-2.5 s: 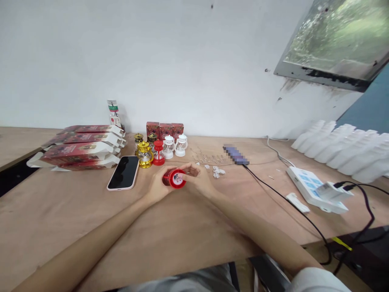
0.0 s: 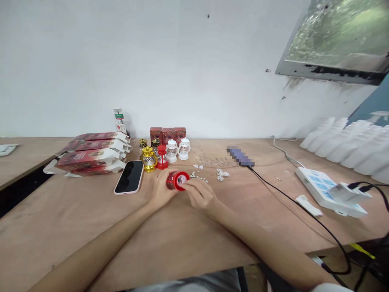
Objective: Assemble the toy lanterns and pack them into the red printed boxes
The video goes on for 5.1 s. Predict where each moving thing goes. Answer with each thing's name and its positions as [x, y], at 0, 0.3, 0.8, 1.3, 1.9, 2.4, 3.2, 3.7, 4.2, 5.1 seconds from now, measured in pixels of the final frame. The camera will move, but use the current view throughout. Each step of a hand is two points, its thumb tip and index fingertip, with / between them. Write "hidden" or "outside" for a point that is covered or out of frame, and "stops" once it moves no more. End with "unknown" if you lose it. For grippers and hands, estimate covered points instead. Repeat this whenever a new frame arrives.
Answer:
small white battery cover: [182, 181] [182, 182] [183, 182] [184, 181] [185, 180] [187, 181] [181, 176] [174, 177] [177, 177] [181, 175]
right hand: [189, 187]/[180, 187] [185, 190]/[178, 187] [185, 191]/[178, 190] [190, 184]/[185, 185] [193, 183]/[184, 182] [183, 191]/[184, 181] [190, 173]/[190, 162] [200, 152]/[202, 148] [198, 166]/[196, 168] [186, 170]/[184, 174]

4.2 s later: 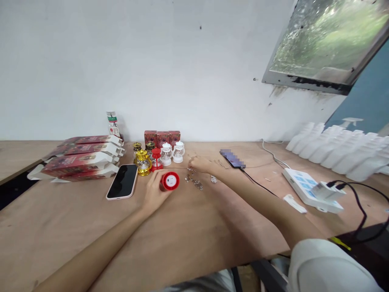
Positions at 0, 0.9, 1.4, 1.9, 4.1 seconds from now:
right hand: [192, 169]/[191, 171] [181, 173]/[179, 178] [179, 174]/[179, 179] [173, 178]/[179, 177] [176, 194]/[179, 175]

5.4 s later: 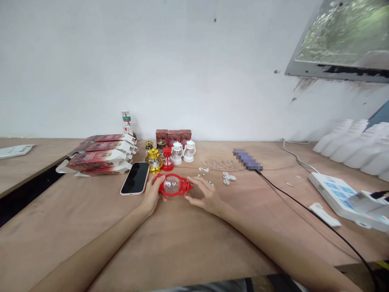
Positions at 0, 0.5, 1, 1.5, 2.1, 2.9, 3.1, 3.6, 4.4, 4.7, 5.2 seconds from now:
red toy lantern: [174, 186] [174, 185] [175, 183] [175, 183] [187, 181] [185, 181] [184, 184] stops
red printed box: [97, 159] [97, 159] [97, 159] [97, 159] [97, 159] [97, 159] [97, 159] [97, 159] [97, 167] [118, 162] [182, 134]
left hand: [167, 176]/[165, 178] [168, 177]/[164, 177] [166, 175]/[166, 176] [165, 175]/[167, 173] [184, 192]/[178, 181] [189, 194]/[182, 180] [190, 194]/[183, 182] [187, 201]/[182, 182] [110, 168]/[106, 158] [143, 167]/[140, 151] [189, 145]/[179, 131]
right hand: [187, 195]/[186, 178] [188, 195]/[188, 176] [190, 194]/[189, 176] [190, 195]/[190, 176] [198, 166]/[195, 154] [196, 161]/[196, 166] [189, 188]/[193, 191] [192, 200]/[190, 199] [187, 218]/[182, 213] [187, 195]/[180, 185] [191, 137]/[197, 127]

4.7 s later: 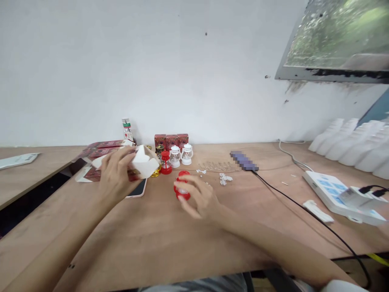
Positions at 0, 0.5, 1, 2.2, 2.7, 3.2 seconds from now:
red printed box: [120, 165] [176, 139] [179, 132] [170, 148] [166, 141] [164, 145]
left hand: [144, 170]/[140, 155] [185, 148]/[174, 136] [185, 145]/[173, 130] [188, 161]/[195, 135] [177, 148]/[177, 128] [179, 149]/[182, 139]
right hand: [183, 194]/[176, 185] [186, 141]/[191, 132] [192, 142]/[191, 133] [198, 144]/[191, 156] [192, 140]/[194, 135] [185, 144]/[184, 140]

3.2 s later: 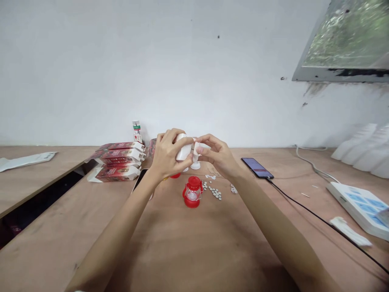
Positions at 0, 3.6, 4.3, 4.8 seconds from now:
red toy lantern: [193, 192] [209, 163] [205, 160] [199, 164]
red printed box: [177, 151] hidden [197, 187] [199, 185]
right hand: [197, 149]/[196, 144] [214, 172]/[209, 150] [203, 165]/[209, 145] [198, 174]/[197, 160]

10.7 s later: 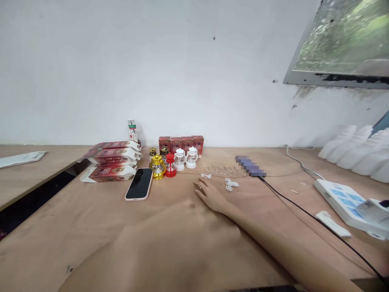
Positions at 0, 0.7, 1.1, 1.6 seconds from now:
red toy lantern: [170, 165] [176, 169] [179, 170] [190, 186]
left hand: [203, 230]/[207, 217] [176, 169]/[180, 163] [178, 175]/[182, 169] [181, 182]/[185, 180]
right hand: [197, 192]/[194, 185] [202, 189]/[201, 192] [202, 190]/[201, 193] [207, 189]/[206, 194]

